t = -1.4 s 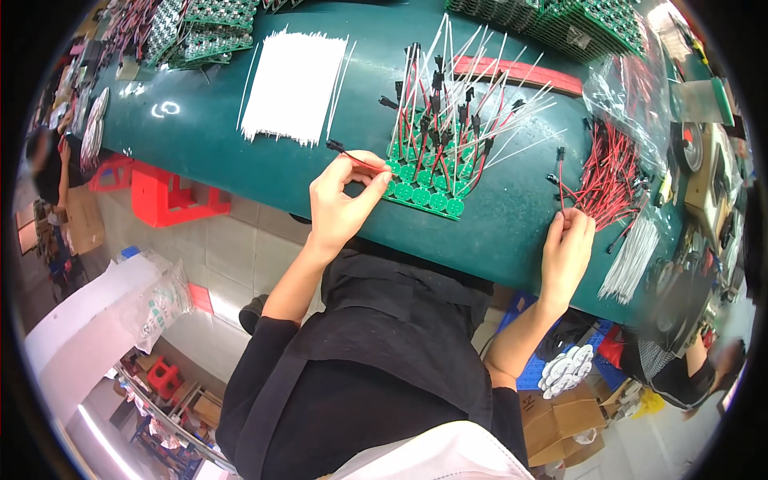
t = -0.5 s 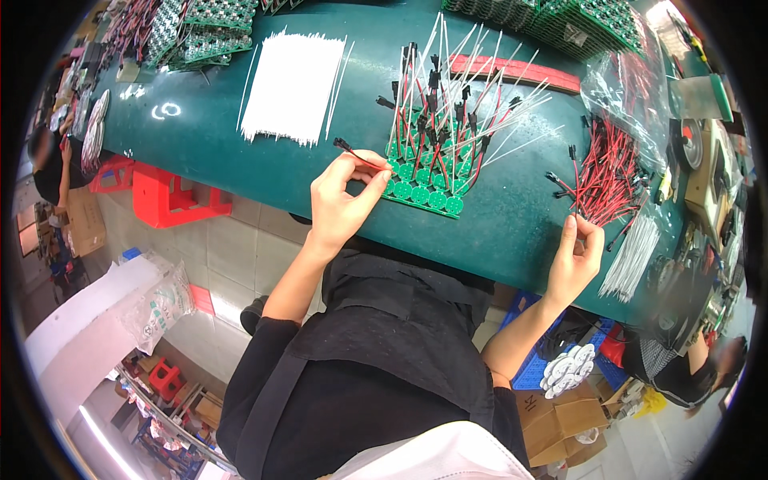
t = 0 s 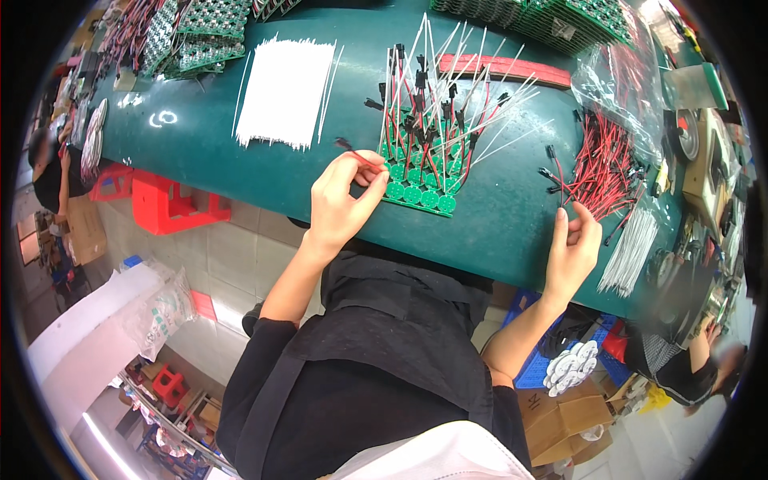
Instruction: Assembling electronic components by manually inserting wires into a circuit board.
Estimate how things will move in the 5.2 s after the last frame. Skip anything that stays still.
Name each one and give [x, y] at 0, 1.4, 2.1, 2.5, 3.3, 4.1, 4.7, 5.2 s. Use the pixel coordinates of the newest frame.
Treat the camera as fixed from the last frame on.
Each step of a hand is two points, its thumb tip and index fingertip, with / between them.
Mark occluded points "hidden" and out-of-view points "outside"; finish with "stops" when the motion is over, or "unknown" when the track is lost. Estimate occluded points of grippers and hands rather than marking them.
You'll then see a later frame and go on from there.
red and black connector wire: [359, 156] hidden hidden hidden hidden [378, 138] stops
bunch of white wires: hidden [298, 103] [294, 88] [280, 103] [348, 161] [357, 167] [360, 169] [373, 173]
bunch of white wires: hidden hidden hidden hidden hidden [476, 188] [453, 174] [452, 174]
left hand: [382, 174]/[377, 159] [312, 104]/[299, 106] [298, 97]/[298, 96] [287, 100]/[287, 95] [358, 165]/[354, 157] [381, 182]/[378, 172] stops
right hand: [566, 212]/[577, 207] [631, 258]/[639, 261] [628, 250]/[629, 247] [563, 224]/[563, 217] [534, 207]/[536, 202] [419, 184]/[427, 178] [408, 179]/[413, 174] [407, 186]/[417, 171]

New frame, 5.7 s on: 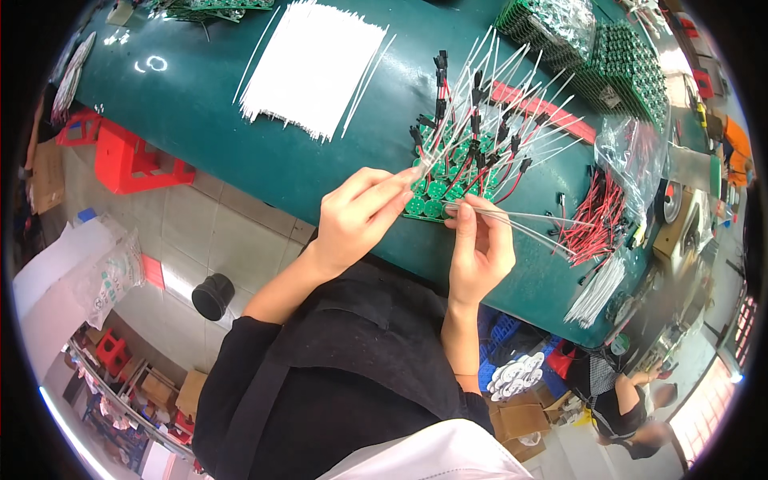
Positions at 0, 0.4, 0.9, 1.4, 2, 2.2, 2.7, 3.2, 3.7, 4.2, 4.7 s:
bunch of white wires: [414, 175] [395, 186] [402, 187] [441, 176] [417, 161] [415, 171] [410, 170] [399, 166] [443, 231] [442, 234] hidden
bunch of white wires: [516, 222] [500, 209] [470, 198] hidden hidden hidden [510, 229] [510, 233] [509, 237] [514, 232] hidden
left hand: [402, 193]/[409, 175] [416, 199]/[416, 189] [419, 198]/[419, 189] [428, 197]/[446, 171] [421, 185]/[422, 170] [421, 191]/[419, 184] [419, 193]/[422, 179] [409, 193]/[411, 182] [447, 263]/[450, 255] [444, 267]/[448, 260] [433, 252]/[437, 242]
right hand: [458, 205]/[465, 199] [449, 200]/[457, 199] [444, 200]/[456, 192] [518, 215]/[517, 206] [513, 212]/[509, 208] [505, 215]/[505, 211] [475, 220]/[478, 220] [449, 227]/[456, 227] [475, 235]/[479, 230] [479, 233]/[476, 232] [499, 234]/[498, 234]

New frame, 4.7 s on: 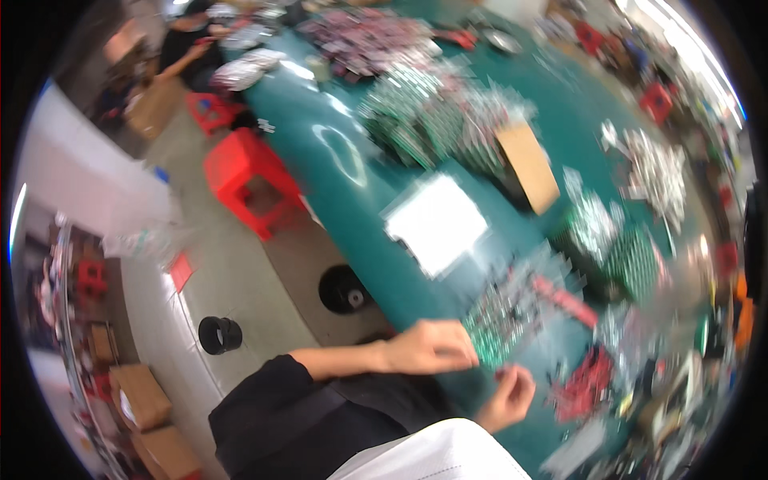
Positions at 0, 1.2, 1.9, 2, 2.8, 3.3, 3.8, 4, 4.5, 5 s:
red and black connector wire: [558, 375] [558, 375] [558, 375] [558, 375] [558, 375] [558, 375] [558, 375] [558, 375] [553, 378] [515, 388]
bunch of white wires: hidden [464, 330] [466, 339] [467, 335] [480, 342] [472, 339] [471, 347] [481, 352] [462, 314] hidden
bunch of white wires: hidden [508, 359] [521, 370] [520, 368] [533, 365] [525, 374] hidden hidden hidden hidden
left hand: [466, 364]/[470, 359] [471, 335]/[478, 328] [479, 344]/[484, 335] [480, 345]/[482, 338] [483, 342]/[491, 334] [482, 356]/[485, 347] [481, 357]/[486, 350] [481, 357]/[490, 349] [465, 332]/[482, 297] [461, 345]/[473, 326]
right hand: [509, 370]/[509, 370] [484, 343]/[491, 341] [497, 350]/[506, 349] [496, 349]/[504, 348] [506, 357]/[521, 352] [497, 365]/[506, 364] [493, 363]/[507, 357] [507, 373]/[521, 366] [540, 401]/[544, 404] [501, 404]/[505, 406]

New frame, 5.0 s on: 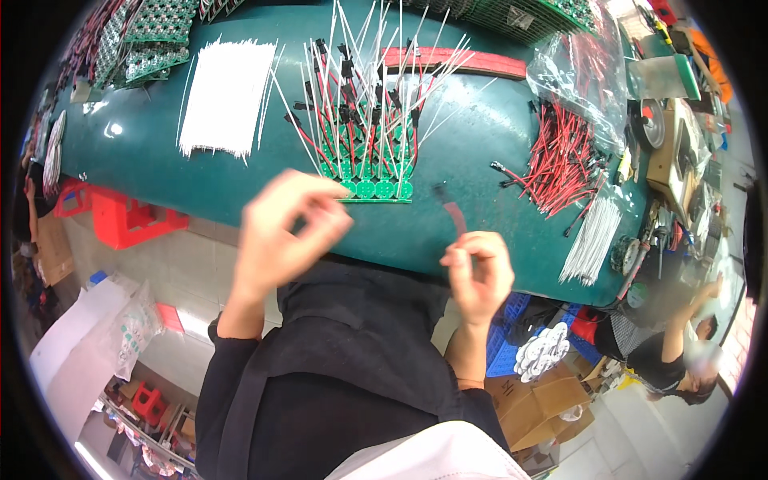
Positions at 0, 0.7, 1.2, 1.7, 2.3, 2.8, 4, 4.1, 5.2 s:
red and black connector wire: [456, 216] [375, 207] [365, 204] [370, 209] [372, 216] [371, 206] [342, 201] [351, 198] [363, 189]
red and black connector wire: hidden [522, 180] [522, 180] [522, 180] [522, 180] [522, 180] [522, 180] [519, 182] [513, 215]
left hand: [334, 210]/[329, 178] [403, 208]/[404, 198] [391, 198]/[390, 188] [393, 197]/[392, 189] [394, 199]/[394, 191] [394, 196]/[391, 188] [373, 198]/[370, 191] stops
right hand: [452, 245]/[458, 246] [532, 199]/[539, 194] [528, 207]/[533, 207] [529, 211]/[533, 209] [522, 217]/[528, 215] [512, 219]/[519, 215] [504, 192]/[503, 173] [521, 186]/[520, 171] [501, 213]/[508, 214]

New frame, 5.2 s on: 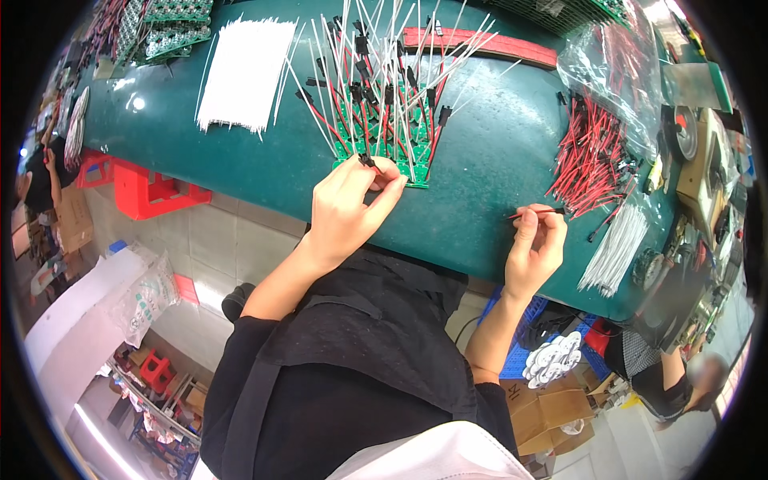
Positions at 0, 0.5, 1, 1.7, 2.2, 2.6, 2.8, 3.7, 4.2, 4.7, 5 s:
red and black connector wire: [382, 172] [393, 146] [393, 146] [393, 146] [393, 146] [393, 146] [393, 146] hidden hidden hidden hidden
red and black connector wire: [536, 212] [484, 216] [366, 169] [348, 168] [351, 179] [352, 187] [368, 154] hidden hidden hidden hidden
red and black connector wire: hidden hidden [561, 177] [561, 213] [574, 213] [562, 217] [540, 201] [385, 215] [364, 203] [324, 182] [321, 182]
left hand: [396, 178]/[390, 173] [426, 223]/[421, 200] [392, 203]/[390, 190] [376, 177]/[373, 170] [378, 178]/[373, 170] [380, 178]/[373, 176] [382, 176]/[371, 160] [392, 221]/[381, 208] [401, 218]/[401, 203] [357, 191]/[350, 178] [353, 190]/[346, 177]
right hand: [525, 209]/[532, 211] [458, 222]/[470, 223] [557, 188]/[564, 195] [547, 239]/[552, 233] [543, 234]/[556, 207] [531, 232]/[533, 222] [494, 228]/[499, 224] [422, 238]/[431, 237] [531, 228]/[542, 232] [603, 218]/[605, 229] [601, 209]/[603, 221]

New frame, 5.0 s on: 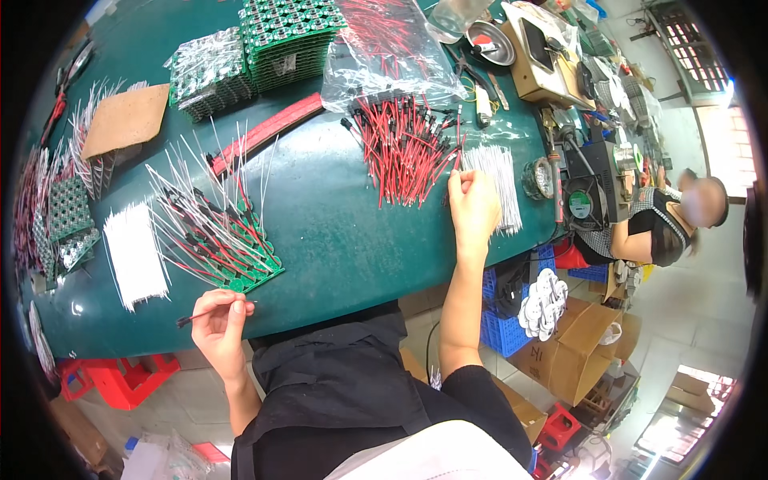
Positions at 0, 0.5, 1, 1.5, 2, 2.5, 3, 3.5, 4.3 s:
red and black connector wire: [216, 310] [214, 310] [221, 314] [238, 309] [218, 306] [228, 302] [235, 308] [235, 305] hidden
red and black connector wire: [456, 166] [436, 189] [410, 212] stops
red and black connector wire: hidden [453, 171] [436, 187] [280, 255] [280, 255] [323, 246] [334, 231] [347, 222] [193, 339]
left hand: [240, 302]/[229, 296] [239, 303]/[228, 296] [245, 309]/[232, 302] [267, 309]/[256, 300] [240, 292]/[234, 287] [244, 288]/[236, 283] [246, 290]/[239, 289] [249, 287]/[237, 285] [273, 319]/[260, 309]
right hand: [454, 174]/[465, 181] [418, 215]/[431, 219] [432, 213]/[442, 218] [297, 304]/[297, 289] [342, 250]/[316, 236] [381, 224]/[380, 219] [396, 226]/[396, 217] [405, 228]/[395, 219] [278, 310]/[269, 306]

